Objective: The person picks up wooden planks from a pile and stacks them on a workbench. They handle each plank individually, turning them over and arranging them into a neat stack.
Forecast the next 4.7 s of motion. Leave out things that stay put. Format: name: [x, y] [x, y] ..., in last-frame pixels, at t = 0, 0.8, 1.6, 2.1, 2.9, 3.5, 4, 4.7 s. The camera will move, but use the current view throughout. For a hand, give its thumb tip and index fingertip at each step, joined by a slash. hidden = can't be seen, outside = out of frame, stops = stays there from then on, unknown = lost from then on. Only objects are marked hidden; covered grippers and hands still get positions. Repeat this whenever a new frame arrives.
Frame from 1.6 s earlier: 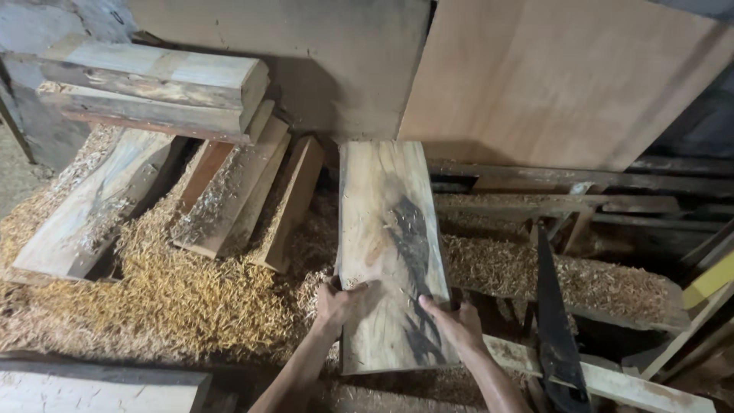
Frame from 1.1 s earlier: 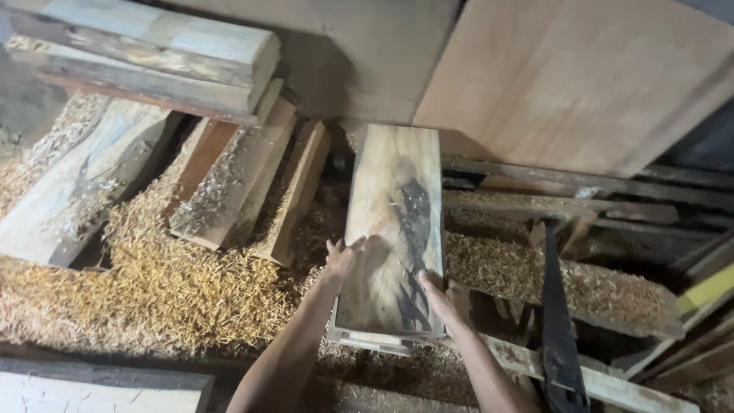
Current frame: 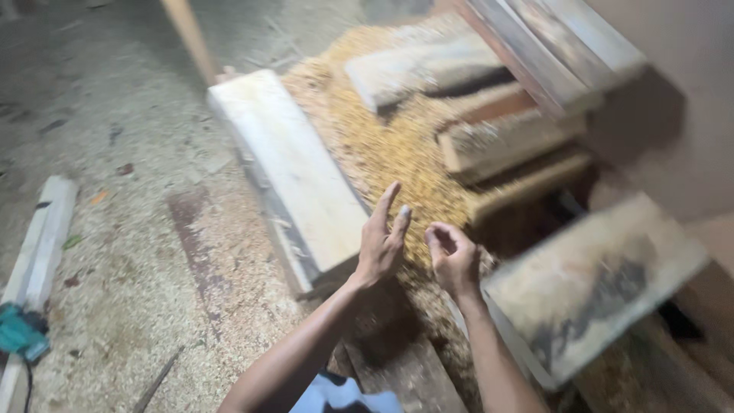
wide pale plank with dark bark edges: [292, 172] [316, 180] [361, 167] [507, 280] [572, 293] [591, 283] [599, 277] [590, 279]
left hand: [410, 208]/[398, 182] [311, 197]/[275, 197] [344, 198]/[327, 180] [483, 278]/[478, 254] [563, 285]/[534, 253] [584, 266]/[575, 231] [562, 255]/[551, 228] [317, 211]/[289, 195]
right hand: [430, 234]/[433, 227] [352, 199]/[371, 190] [399, 232]/[419, 244] [509, 347]/[515, 353] [561, 340]/[567, 351] [567, 317]/[585, 333] [565, 305]/[613, 315] [358, 232]/[370, 223]

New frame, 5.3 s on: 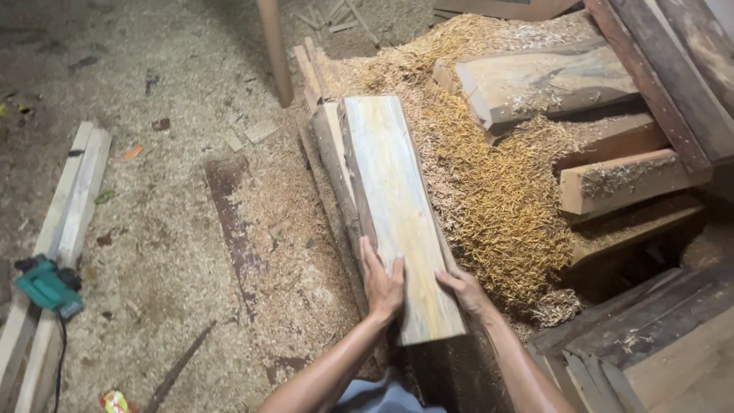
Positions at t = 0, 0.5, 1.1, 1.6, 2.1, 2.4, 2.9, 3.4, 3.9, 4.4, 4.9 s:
narrow blue-grey streaked plank: [398, 212] [415, 220] [629, 323] outside outside outside outside outside stops
wide yellowish plank with a split end: hidden [341, 170] [341, 170] [341, 170] [341, 170] [341, 170] [341, 170] [341, 170] [341, 170] [341, 170] [382, 206]
left hand: [402, 254]/[360, 235] [420, 267]/[390, 248] [626, 408]/[607, 356] outside outside outside/[644, 410] outside/[643, 406] outside [659, 399]/[652, 352] [443, 246]/[427, 218] [377, 237]/[335, 224]
right hand: [436, 272]/[434, 270] [451, 306]/[460, 301] outside outside outside outside outside outside outside/[705, 408] [493, 267]/[491, 258] [425, 254]/[451, 238]

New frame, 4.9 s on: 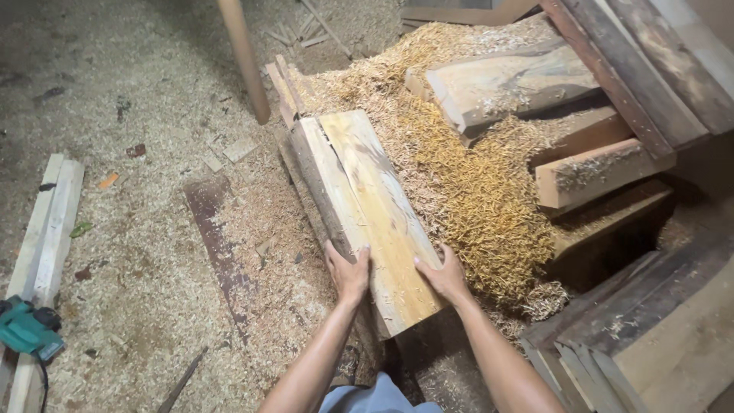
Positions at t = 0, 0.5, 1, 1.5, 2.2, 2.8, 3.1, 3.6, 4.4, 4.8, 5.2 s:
wide yellowish plank with a split end: [369, 216] [367, 220] [393, 223] [566, 270] outside outside outside outside outside stops
narrow pale plank with a yellow streak: hidden hidden hidden [352, 221] [352, 221] [352, 221] [352, 221] [352, 221] [352, 221] [352, 221] [370, 225]
left hand: [366, 248]/[324, 239] [361, 257]/[344, 267] [386, 272]/[372, 271] [532, 318]/[510, 304] outside outside outside outside [668, 396]/[656, 336] [484, 277]/[462, 237] [379, 254]/[355, 239]
right hand: [414, 261]/[438, 243] [406, 275]/[415, 267] [439, 299]/[451, 288] [581, 392]/[579, 402] outside outside outside outside [680, 387]/[697, 368] [503, 283]/[507, 266] [411, 277]/[421, 258]

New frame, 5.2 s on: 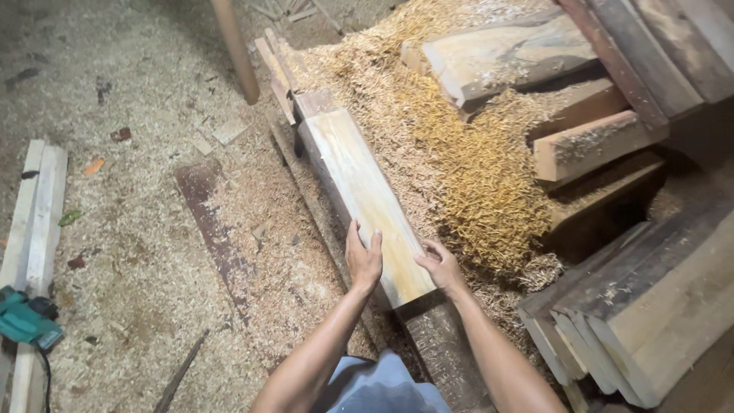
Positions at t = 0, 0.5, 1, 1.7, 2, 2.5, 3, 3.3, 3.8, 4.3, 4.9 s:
narrow pale plank with a yellow streak: [367, 204] [369, 211] [359, 213] [570, 212] [683, 305] outside [684, 402] [701, 396] [727, 401] outside outside
left hand: [379, 232]/[354, 218] [379, 243]/[351, 256] [370, 245]/[348, 253] [565, 298]/[535, 276] [675, 389]/[641, 359] outside outside/[649, 399] outside/[664, 389] outside/[707, 379] [676, 295]/[657, 258] [575, 184]/[569, 166]
right hand: [411, 254]/[421, 235] [405, 278]/[429, 253] [395, 271]/[405, 275] [575, 348]/[567, 365] outside outside outside outside outside [699, 334]/[714, 321] [607, 221]/[618, 216]

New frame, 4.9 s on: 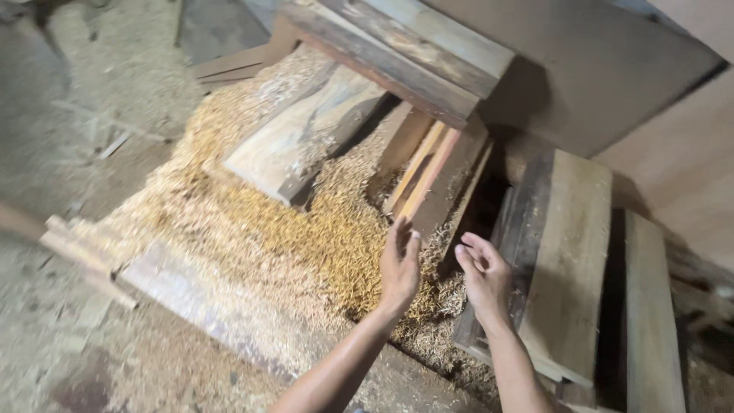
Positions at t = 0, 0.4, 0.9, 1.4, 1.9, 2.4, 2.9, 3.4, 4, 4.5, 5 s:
thick grey-green plank with rough bark side: [419, 40] [419, 40] [419, 40] [404, 27] [389, 52] [376, 133] [502, 211] [692, 355] [654, 354] [651, 320] [666, 301]
left hand: [415, 235]/[405, 216] [426, 179]/[408, 161] [460, 70]/[417, 64] [463, 65]/[405, 74] [422, 86]/[370, 92] [376, 185]/[343, 162] [487, 295]/[448, 242] outside/[645, 374] [663, 407]/[623, 363] [632, 349]/[590, 316] [635, 322]/[600, 288]
right hand: [460, 249]/[467, 235] [471, 194]/[478, 183] [505, 75]/[509, 74] [490, 58]/[497, 63] [455, 119]/[451, 121] [405, 189]/[417, 194] [516, 308]/[518, 298] outside outside [672, 381]/[665, 378] [646, 324]/[648, 309]

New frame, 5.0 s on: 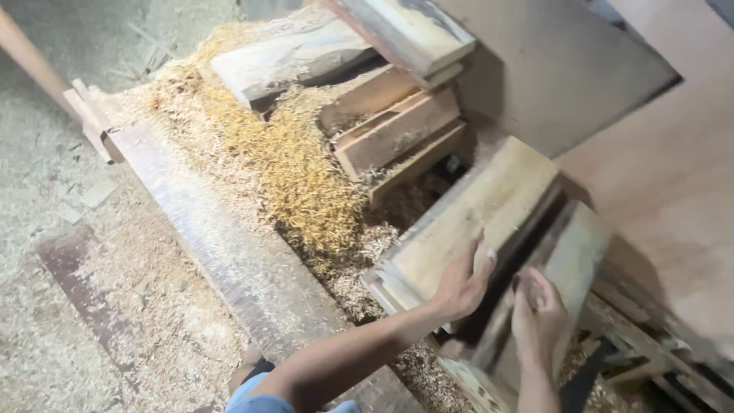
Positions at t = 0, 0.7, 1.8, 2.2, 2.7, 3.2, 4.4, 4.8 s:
wide cream plank with a black bark patch: [407, 29] [407, 29] [373, 8] [329, 11] [326, 45] [389, 112] [549, 304] [555, 291]
left hand: [490, 253]/[478, 228] [365, 98]/[367, 94] [377, 39]/[366, 55] [323, 52]/[304, 44] [300, 78]/[284, 61] [345, 160]/[346, 123] [502, 328]/[487, 281] [514, 288]/[506, 280]
right hand: [518, 279]/[530, 273] [433, 126]/[430, 131] [417, 82]/[423, 87] [411, 74]/[401, 98] [356, 99]/[361, 119] [404, 189]/[403, 202] [554, 359]/[547, 377] [560, 330]/[564, 349]

